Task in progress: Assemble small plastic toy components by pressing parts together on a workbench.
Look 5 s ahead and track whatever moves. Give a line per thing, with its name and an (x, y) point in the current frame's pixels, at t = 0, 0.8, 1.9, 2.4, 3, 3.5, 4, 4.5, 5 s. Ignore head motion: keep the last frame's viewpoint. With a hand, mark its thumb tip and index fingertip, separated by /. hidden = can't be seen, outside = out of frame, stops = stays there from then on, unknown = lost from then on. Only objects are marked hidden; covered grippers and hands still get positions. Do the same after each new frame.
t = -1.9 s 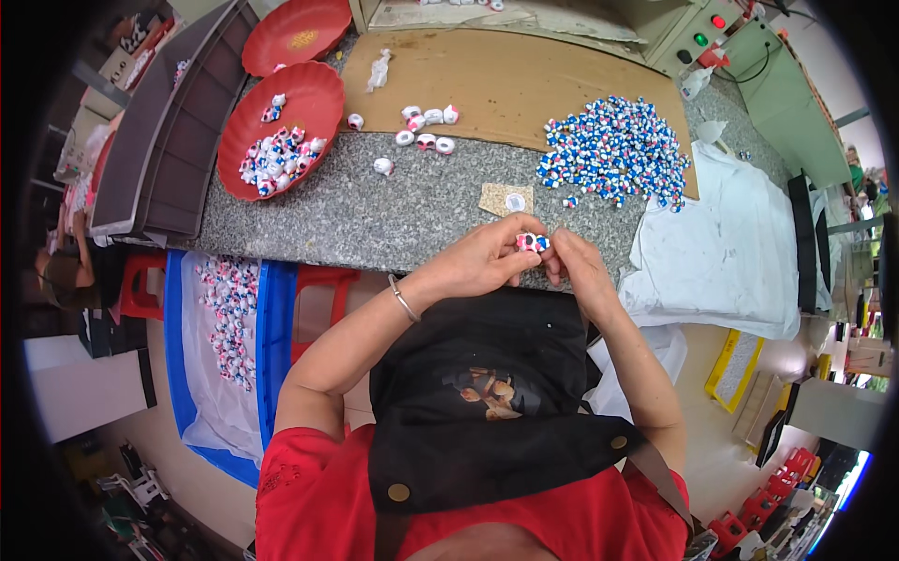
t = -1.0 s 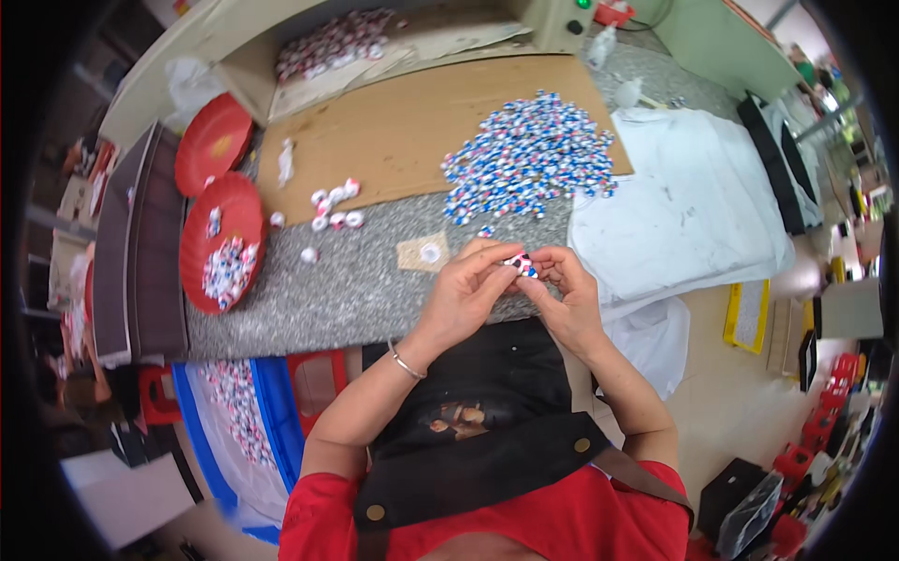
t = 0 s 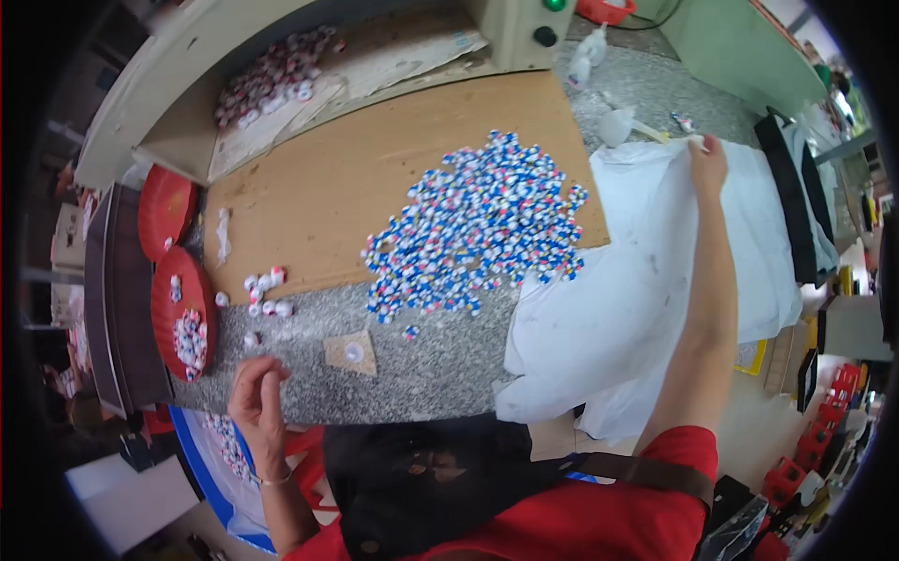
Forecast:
white toy cat head: (284, 309) (284, 309) (305, 382) (299, 380) (308, 375) (325, 373) (339, 397) (337, 374) (337, 373)
small blue toy body: (412, 332) hidden (404, 351) (405, 346) (378, 351) (353, 355) (342, 400) (350, 373) (352, 374)
left hand: (272, 371)/(276, 361) (276, 319)/(271, 308) (313, 387)/(314, 359) (312, 386)/(309, 357) (329, 383)/(317, 354) (349, 375)/(333, 353) (350, 393)/(366, 379) (344, 376)/(362, 347) (352, 374)/(362, 354)
right hand: (696, 141)/(708, 138) (450, 324)/(440, 319) (419, 354)/(413, 345) (419, 348)/(414, 340) (386, 343)/(377, 336) (365, 357)/(364, 343) (359, 398)/(350, 388) (368, 367)/(358, 359) (368, 387)/(344, 352)

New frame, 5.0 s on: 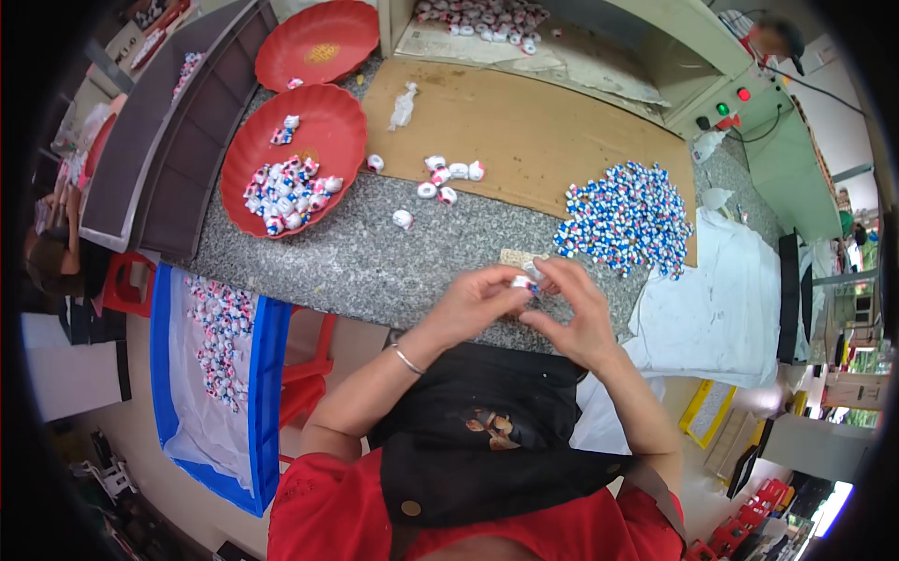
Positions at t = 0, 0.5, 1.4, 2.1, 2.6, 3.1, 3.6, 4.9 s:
white toy cat head: (523, 283) (352, 121) (293, 53) (313, 64) (309, 73) stops
small blue toy body: (534, 289) (363, 117) hidden (318, 61) (309, 79) (309, 79) (309, 79) hidden
white and blue toy cat figure: (295, 83) (295, 83) (295, 83) (295, 83) (297, 64) (276, 71) (271, 112) (345, 194)
left hand: (520, 292)/(532, 277) (373, 132)/(374, 114) (301, 58)/(308, 50) (319, 70)/(314, 59) (308, 81)/(302, 69) (299, 93)/(298, 71) (306, 133)/(293, 107) (371, 214)/(354, 177)
right hand: (534, 309)/(541, 265) (580, 292)/(580, 267) (602, 285)/(602, 275) (598, 287)/(596, 276) (604, 292)/(603, 282) (600, 300)/(599, 290) (606, 316)/(605, 303) (555, 330)/(552, 318)

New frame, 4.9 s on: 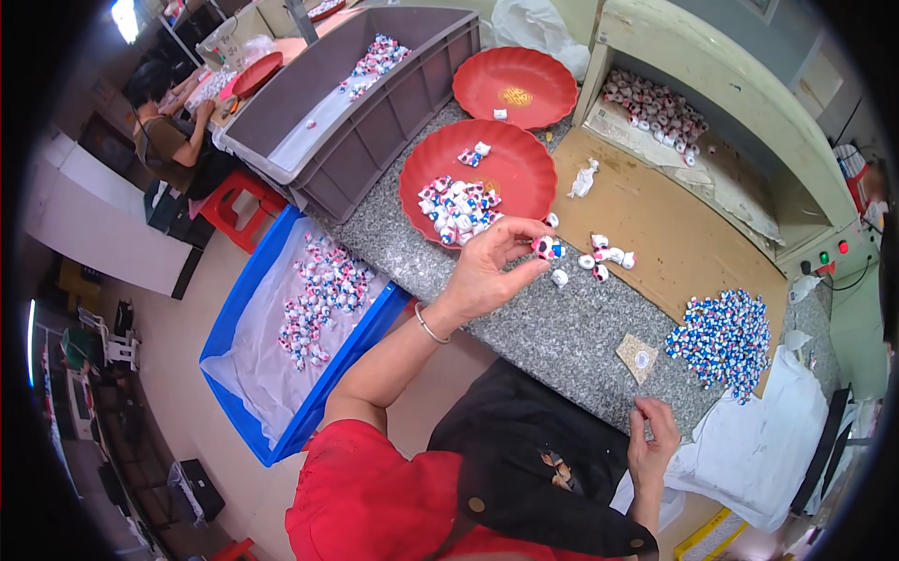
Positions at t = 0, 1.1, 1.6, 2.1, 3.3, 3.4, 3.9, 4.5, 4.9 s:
white and blue toy cat figure: (549, 248) (544, 263) (552, 281) (570, 341) (563, 351) stops
left hand: (544, 268)/(544, 233) (523, 258)/(545, 249) (526, 268)/(550, 280) (553, 322)/(571, 335) (560, 359)/(566, 342) (560, 359)/(566, 343) (560, 364)/(570, 344) stops
right hand: (637, 414)/(639, 403) (630, 419)/(632, 407) (617, 418)/(618, 407) (593, 366)/(596, 345) (573, 360)/(570, 343) (573, 360)/(570, 343) (567, 367)/(571, 342) stops

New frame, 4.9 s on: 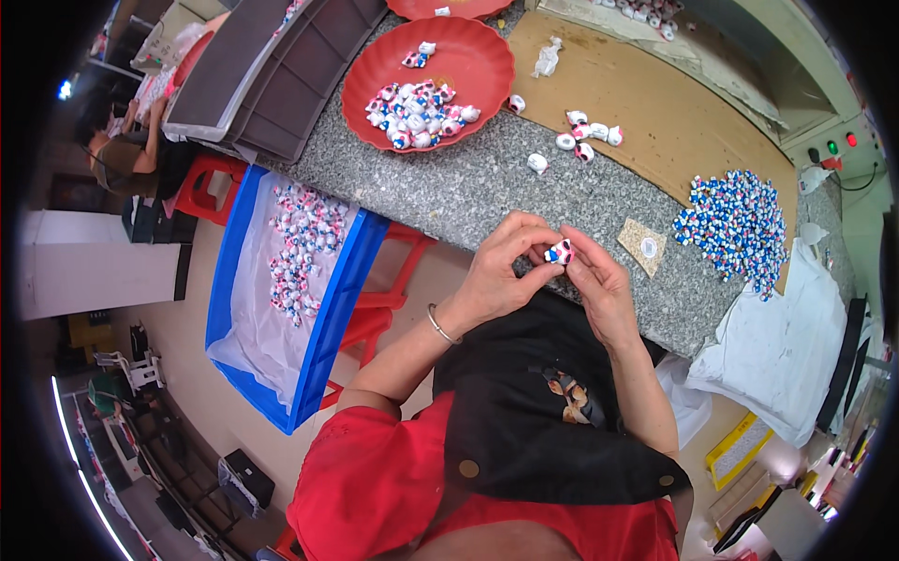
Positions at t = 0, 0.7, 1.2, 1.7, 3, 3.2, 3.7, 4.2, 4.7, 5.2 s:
white and blue toy cat figure: (559, 252) (564, 251) (422, 129) hidden hidden hidden hidden hidden hidden hidden
white and blue toy cat figure: hidden hidden hidden hidden hidden hidden hidden (514, 137) (564, 222) (557, 216)
left hand: (557, 269)/(561, 243) (559, 262)/(563, 234) (442, 133)/(424, 114) (430, 118)/(425, 99) (447, 108)/(435, 95) (448, 107)/(437, 93) (450, 110)/(441, 98) (510, 147)/(523, 123) (557, 240)/(562, 213) (548, 216)/(561, 205)
right hand: (569, 263)/(562, 227) (572, 264)/(580, 224) (643, 299)/(644, 280) (696, 328)/(696, 315) (690, 330)/(688, 318) (689, 331)/(687, 319) (687, 330)/(685, 318) (653, 316)/(651, 303) (594, 247)/(595, 214) (570, 239)/(570, 217)

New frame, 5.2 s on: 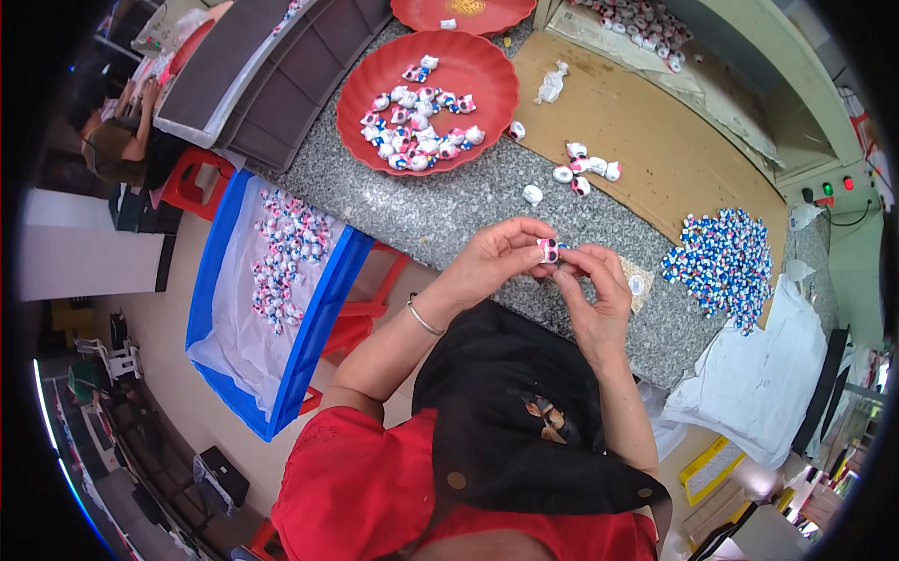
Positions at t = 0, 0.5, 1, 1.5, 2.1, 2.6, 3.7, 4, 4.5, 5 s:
white and blue toy cat figure: (548, 251) (550, 244) (550, 246) (554, 252) (545, 259) (542, 270) (555, 254) (551, 267) (549, 271) (545, 273)
left hand: (540, 251)/(553, 240) (539, 257)/(553, 230) (540, 249)/(561, 224) (543, 251)/(566, 228) (541, 269)/(554, 237) (533, 267)/(546, 261) (469, 161)/(470, 144) (433, 106)/(436, 87) (447, 106)/(454, 86) (452, 126)/(455, 96)
right hand: (559, 275)/(562, 253) (559, 267)/(561, 254) (561, 273)/(566, 250) (560, 272)/(568, 246) (563, 268)/(560, 252) (563, 268)/(559, 261) (558, 260)/(560, 246) (548, 283)/(559, 257) stops

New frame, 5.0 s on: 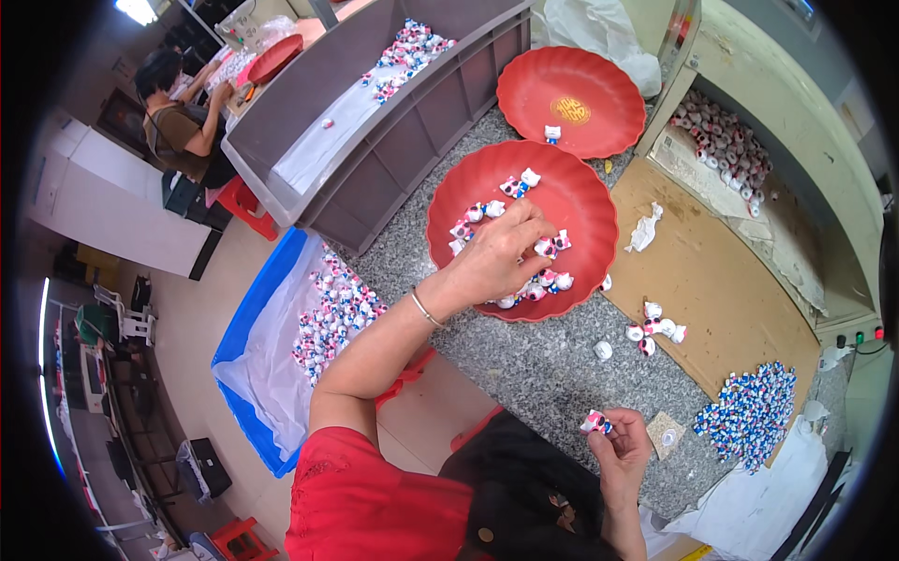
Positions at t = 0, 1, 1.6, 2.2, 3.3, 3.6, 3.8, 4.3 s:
left hand: (544, 264)/(555, 236) (534, 234)/(536, 213) (536, 238)/(538, 222) (529, 230)/(528, 210) (568, 258)/(561, 239) (570, 266)/(569, 248) (525, 188)/(523, 171) (544, 234)/(543, 210)
right hand: (591, 435)/(604, 415) (591, 446)/(606, 426) (586, 448)/(601, 429) (581, 450)/(598, 430) (581, 451)/(597, 433) (586, 448)/(598, 432) stops

